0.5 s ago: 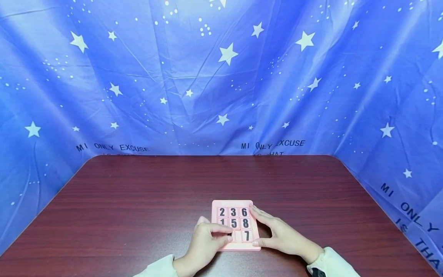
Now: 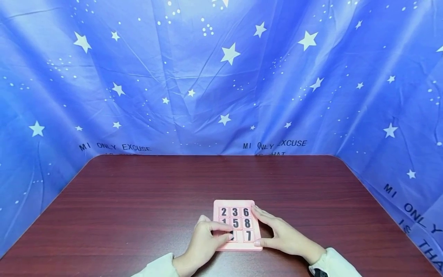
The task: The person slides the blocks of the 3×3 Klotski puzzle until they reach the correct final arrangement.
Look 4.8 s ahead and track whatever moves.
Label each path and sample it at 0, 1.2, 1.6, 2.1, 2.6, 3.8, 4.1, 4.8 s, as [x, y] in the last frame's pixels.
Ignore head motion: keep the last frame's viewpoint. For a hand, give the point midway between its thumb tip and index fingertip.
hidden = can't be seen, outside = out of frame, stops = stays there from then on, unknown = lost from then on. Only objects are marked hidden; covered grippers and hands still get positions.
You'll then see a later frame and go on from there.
pink number 7 tile: [249, 235] [249, 235] [249, 235] [249, 235] [249, 236] [241, 235] [237, 235] [236, 235]
left hand: [236, 237] [244, 238] [239, 237] [242, 236] [251, 235] [256, 238] [251, 237] [245, 237]

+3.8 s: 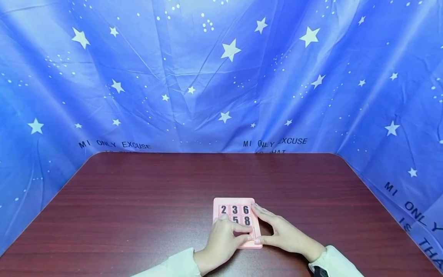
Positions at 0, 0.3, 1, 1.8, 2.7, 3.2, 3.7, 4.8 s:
pink number 8 tile: [247, 221] [247, 221] [247, 221] [247, 221] [247, 221] [247, 221] [247, 222] [249, 234]
left hand: [256, 236] [251, 236] [245, 235] [253, 225] [249, 221] [251, 219] [253, 223] [255, 235]

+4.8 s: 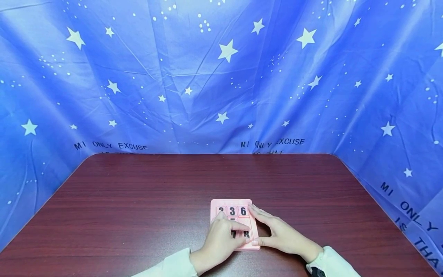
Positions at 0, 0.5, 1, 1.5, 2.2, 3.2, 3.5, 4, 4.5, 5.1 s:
pink number 3 tile: [233, 211] [233, 211] [233, 211] [233, 211] [233, 211] [235, 211] [240, 211] stops
pink number 6 tile: [243, 211] [244, 211] [244, 212] [244, 219] stops
left hand: [252, 236] [247, 215] [246, 210] [247, 219] [239, 211] [239, 210] [244, 210] [247, 209] [238, 209] [223, 209]

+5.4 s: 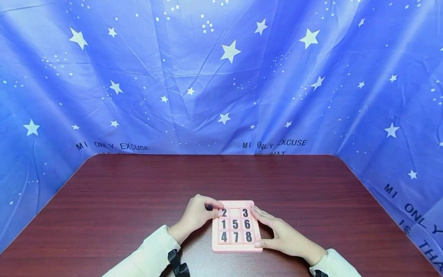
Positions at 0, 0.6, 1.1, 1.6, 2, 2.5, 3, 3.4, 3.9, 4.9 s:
pink number 1 tile: [224, 225] [224, 225] [224, 225] [224, 224] [223, 218] [223, 213] stops
pink number 2 tile: [224, 213] [234, 213] stops
pink number 4 tile: [224, 237] [224, 237] [224, 237] [224, 237] [224, 237] [224, 237] [224, 237] [224, 237] [224, 237] [224, 224]
left hand: [225, 212] [235, 212] [232, 210] [227, 221] [226, 216] [226, 210] [227, 218] [227, 228] [228, 236] [227, 223]

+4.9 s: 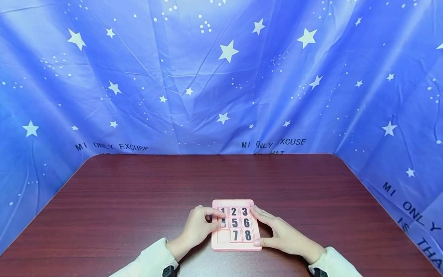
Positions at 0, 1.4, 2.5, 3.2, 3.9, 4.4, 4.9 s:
pink number 7 tile: [236, 235] [230, 235] [223, 236] hidden hidden hidden hidden
left hand: [227, 223] [234, 234] [226, 234] [248, 233] [253, 235] [251, 234] [244, 235]

